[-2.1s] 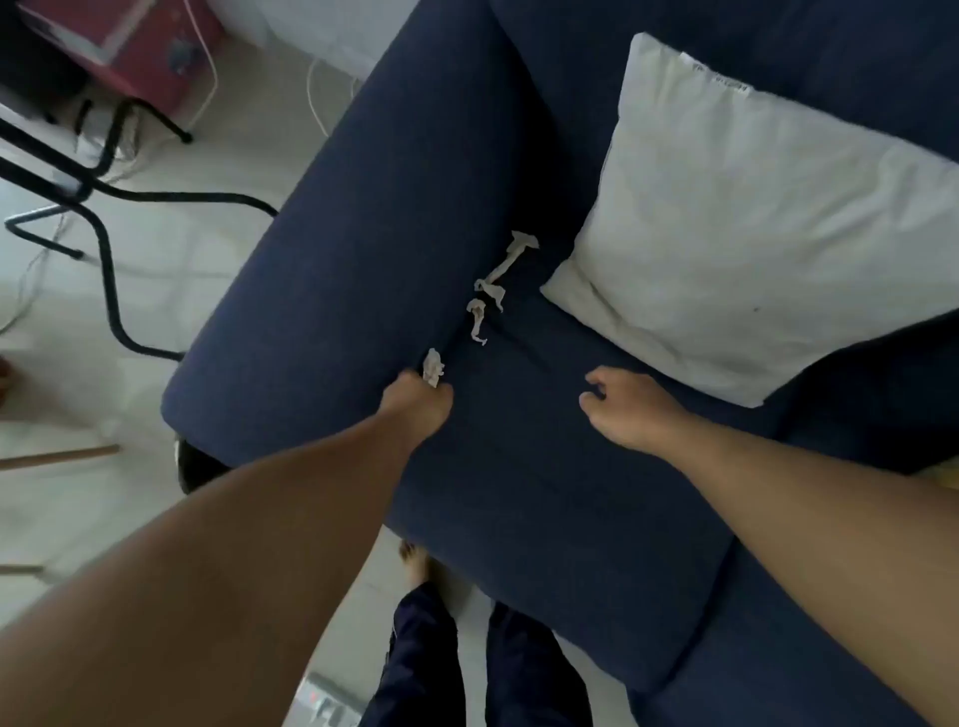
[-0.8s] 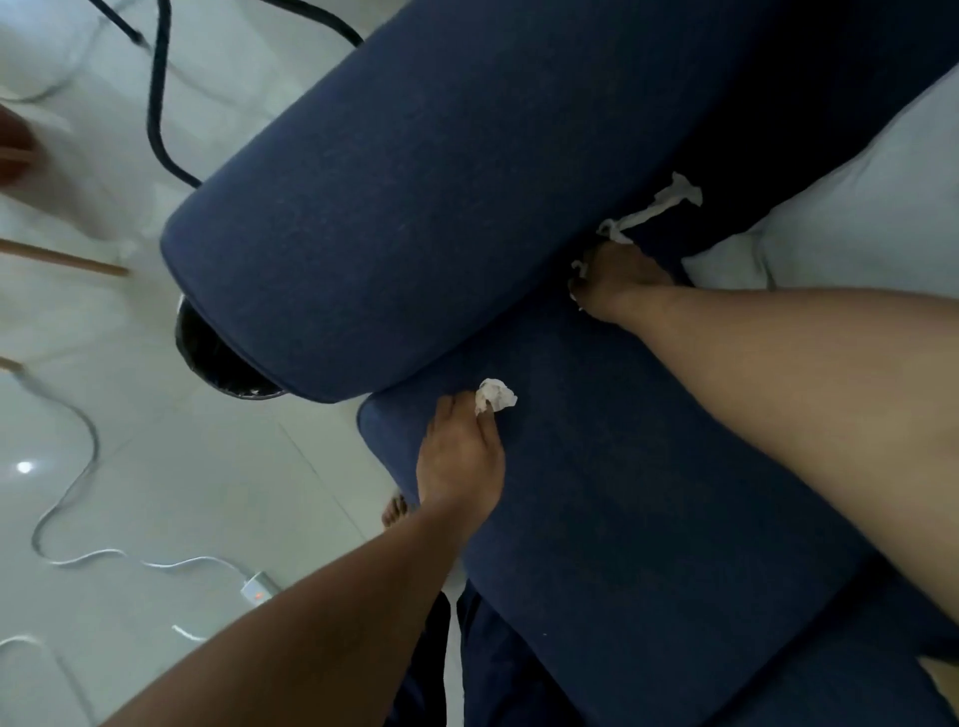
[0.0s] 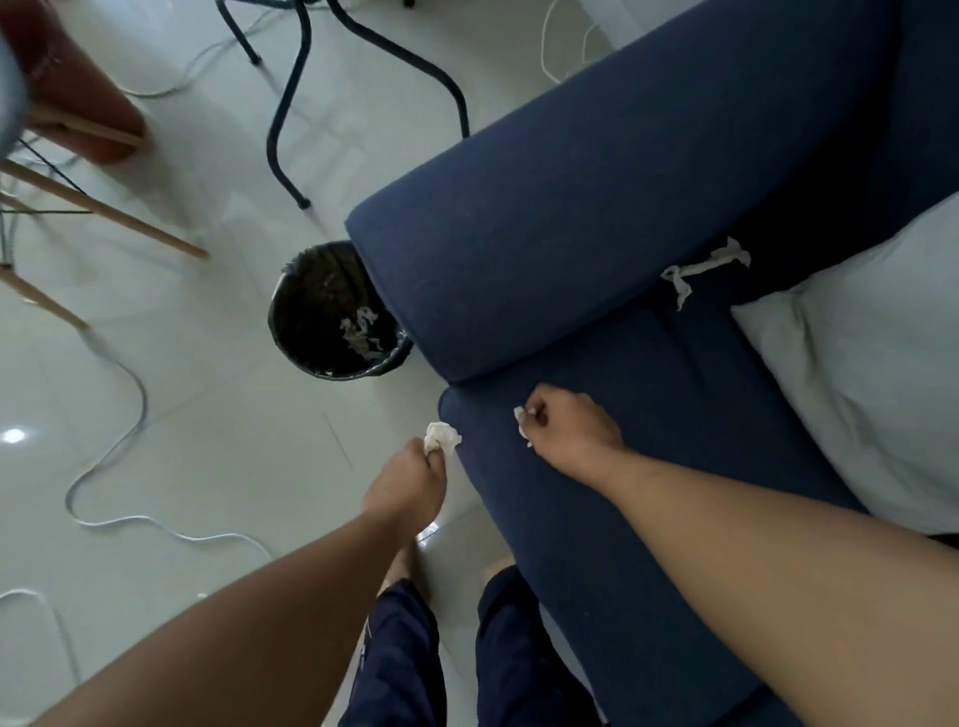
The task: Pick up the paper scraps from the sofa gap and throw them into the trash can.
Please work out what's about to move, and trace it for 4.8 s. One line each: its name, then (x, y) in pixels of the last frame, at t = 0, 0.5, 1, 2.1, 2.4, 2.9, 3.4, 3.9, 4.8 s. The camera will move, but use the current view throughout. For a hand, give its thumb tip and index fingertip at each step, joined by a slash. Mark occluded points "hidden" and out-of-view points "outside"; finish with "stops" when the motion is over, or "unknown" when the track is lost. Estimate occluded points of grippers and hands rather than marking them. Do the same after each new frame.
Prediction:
crumpled white paper scrap: (441, 438) (296, 377) (262, 317) hidden hidden hidden hidden hidden hidden
twisted white paper scrap: (523, 424) (416, 478) (354, 412) hidden hidden hidden hidden hidden hidden
small white paper scrap: (677, 285) (677, 285) (677, 285) (677, 285) (677, 285) (677, 285) (677, 285) (683, 282) (648, 361)
left hand: (434, 441)/(431, 464) (296, 387)/(316, 409) (248, 358)/(243, 369) (269, 400)/(266, 383) (377, 422)/(370, 398) (549, 433)/(532, 412) (682, 362)/(671, 340) (696, 311)/(695, 281) (654, 362)/(653, 362)
right hand: (518, 406)/(533, 421) (410, 464)/(428, 480) (343, 402)/(357, 415) (376, 431)/(394, 407) (507, 436)/(526, 407) (677, 460)/(688, 434) (752, 473)/(747, 460) (781, 494)/(776, 492) (726, 262)/(730, 253)

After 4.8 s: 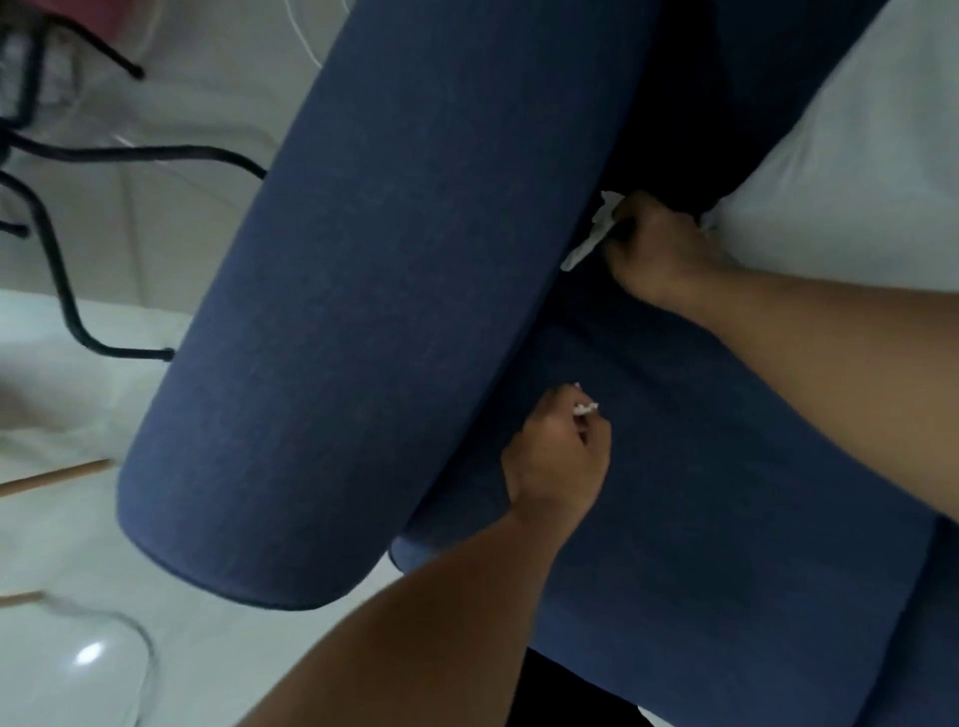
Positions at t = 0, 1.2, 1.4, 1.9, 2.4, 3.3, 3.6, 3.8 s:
small white paper scrap: (584, 406) (595, 592) (593, 663) (418, 720) (222, 621) hidden hidden hidden
long white paper strip: (596, 229) (636, 402) (624, 452) (535, 575) (447, 642) (261, 504) (261, 521) (261, 521)
left hand: (591, 412)/(590, 409) (602, 602)/(605, 603) (597, 668)/(602, 681) outside (202, 647)/(218, 639) outside/(208, 705) (229, 714)/(239, 691) (246, 696)/(257, 670)
right hand: (613, 236)/(614, 217) (668, 417)/(689, 432) (658, 477)/(665, 496) (526, 613)/(532, 634) (410, 692)/(411, 704) (163, 585)/(179, 550) (216, 628)/(241, 569) (306, 646)/(328, 608)

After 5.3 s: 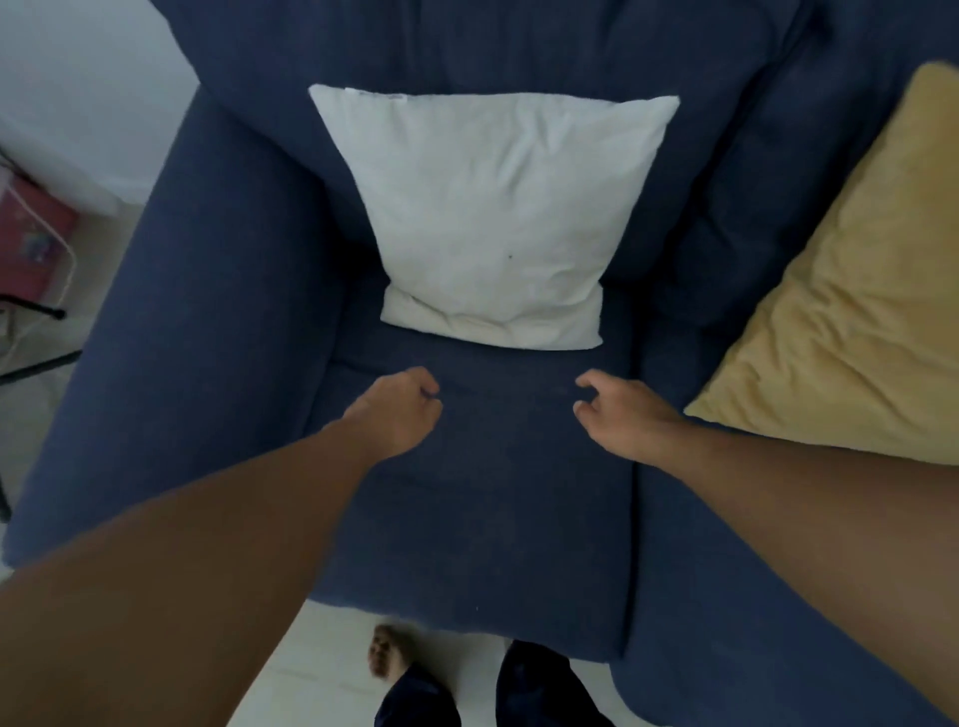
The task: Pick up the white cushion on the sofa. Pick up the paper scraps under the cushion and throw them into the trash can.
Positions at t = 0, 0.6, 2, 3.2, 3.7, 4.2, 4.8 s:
white cushion: (494, 217) (494, 217) (491, 364) (469, 427) (467, 419) (450, 406) (450, 406)
curved white paper scrap: hidden hidden (444, 263) (444, 263) (453, 273) (462, 283) (432, 276)
left hand: (437, 400)/(436, 390) (452, 269)/(460, 260) (412, 398)/(394, 345) (426, 264)/(424, 270) unknown
right hand: (577, 399)/(576, 378) (578, 270)/(582, 247) (515, 267)/(526, 252) (501, 388)/(516, 351) (512, 388)/(521, 350) (504, 283)/(517, 300) (491, 291)/(505, 278)

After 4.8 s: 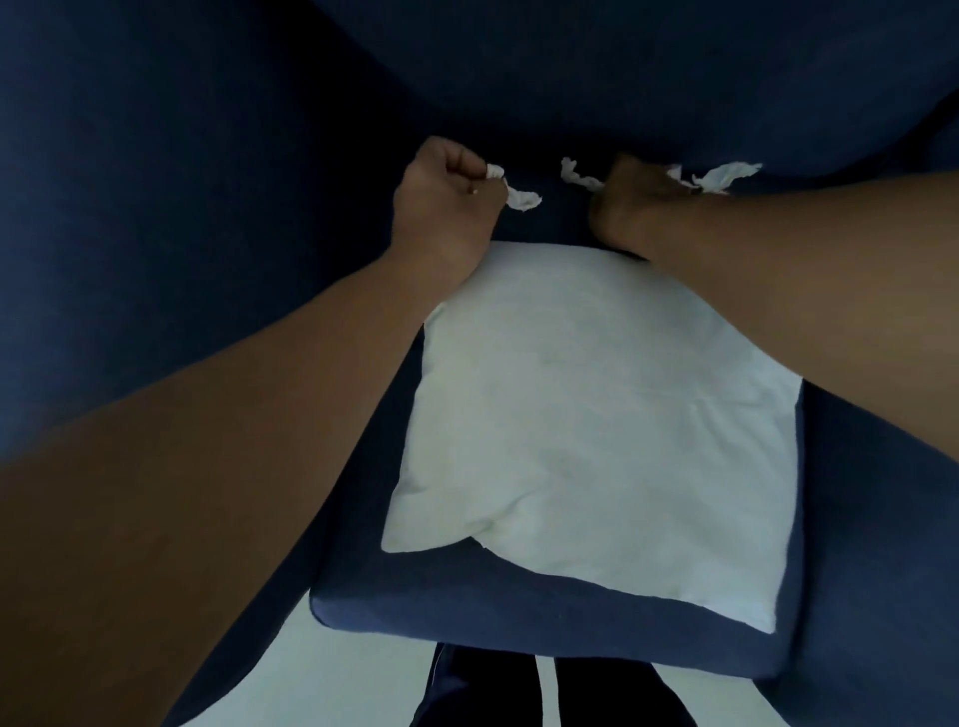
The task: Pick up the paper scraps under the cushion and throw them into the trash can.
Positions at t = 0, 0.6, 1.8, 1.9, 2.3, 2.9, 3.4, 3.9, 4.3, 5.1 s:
curved white paper scrap: (515, 192) (480, 207) outside outside outside hidden hidden hidden hidden hidden
bent white paper scrap: (581, 177) (567, 194) outside outside outside (96, 714) hidden hidden hidden hidden
left hand: (493, 182)/(482, 173) (443, 205)/(453, 199) outside outside outside outside outside outside (322, 715)/(335, 724) (428, 415)/(430, 391)
right hand: (603, 209)/(618, 182) (580, 187)/(606, 229) outside outside outside outside/(88, 708) outside/(184, 711) outside/(298, 698) (315, 664)/(330, 647) (690, 313)/(671, 324)

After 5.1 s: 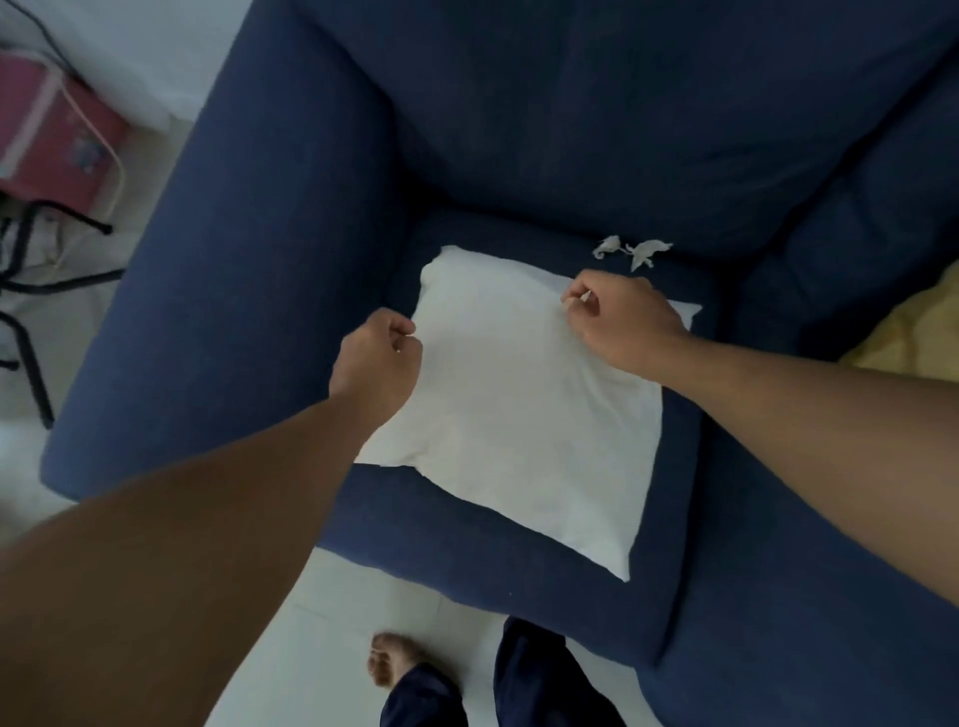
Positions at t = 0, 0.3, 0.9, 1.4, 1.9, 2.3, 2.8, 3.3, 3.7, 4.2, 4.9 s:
curled white paper scrap: (607, 246) (607, 246) (607, 246) (616, 241) (589, 241) (560, 238) (559, 243) (543, 264) (415, 355) (321, 542) (106, 603)
pointed white paper scrap: (647, 252) (647, 252) (647, 252) (647, 252) (647, 252) (632, 250) (625, 246) (616, 269) (507, 301) (315, 471) (208, 631)
left hand: (403, 336)/(409, 326) (466, 287)/(471, 278) (588, 258)/(580, 264) (637, 237)/(598, 244) (583, 240)/(579, 241) (545, 225)/(552, 235) (545, 236)/(550, 245) (525, 254)/(525, 261) (415, 352)/(417, 356) (300, 552)/(302, 566) (83, 615)/(104, 627)
right hand: (573, 298)/(566, 308) (671, 300)/(660, 309) (697, 326)/(682, 336) (737, 338)/(730, 357) (660, 256)/(666, 269) (620, 255)/(631, 251) (627, 252)/(638, 256) (620, 275)/(620, 278) (508, 304)/(523, 313) (305, 474)/(322, 471) (187, 643)/(208, 636)

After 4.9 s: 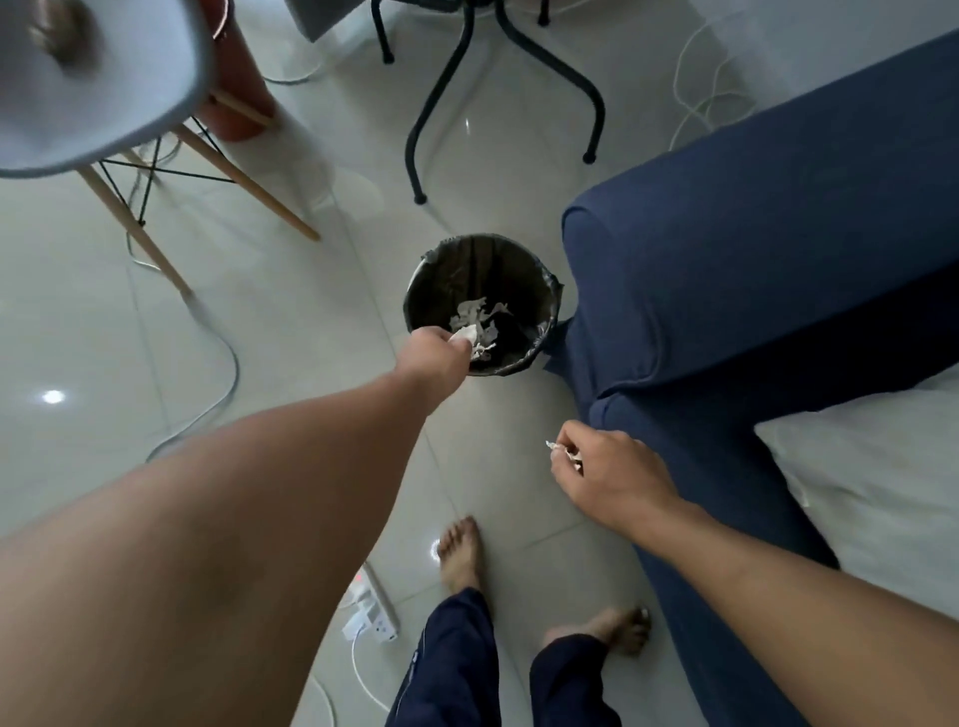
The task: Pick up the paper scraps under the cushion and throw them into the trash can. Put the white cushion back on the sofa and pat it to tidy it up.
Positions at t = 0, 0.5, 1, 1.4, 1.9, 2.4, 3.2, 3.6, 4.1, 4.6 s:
white cushion: (884, 480) (884, 480) (884, 480) (884, 480) (884, 480) (884, 480) (884, 480) (884, 480) (875, 517) (869, 513)
pointed white paper scrap: (563, 451) (509, 351) (469, 305) hidden hidden hidden hidden hidden hidden hidden
left hand: (465, 335)/(465, 357) (405, 336)/(402, 328) (380, 344)/(378, 327) (414, 369)/(410, 355) (533, 439)/(528, 427) (710, 471)/(697, 461) outside outside outside/(906, 379) outside/(902, 423)
right hand: (555, 447)/(568, 457) (507, 347)/(514, 361) (478, 286)/(497, 282) (509, 393)/(508, 397) (623, 476)/(619, 467) (865, 513)/(840, 497) outside outside outside outside

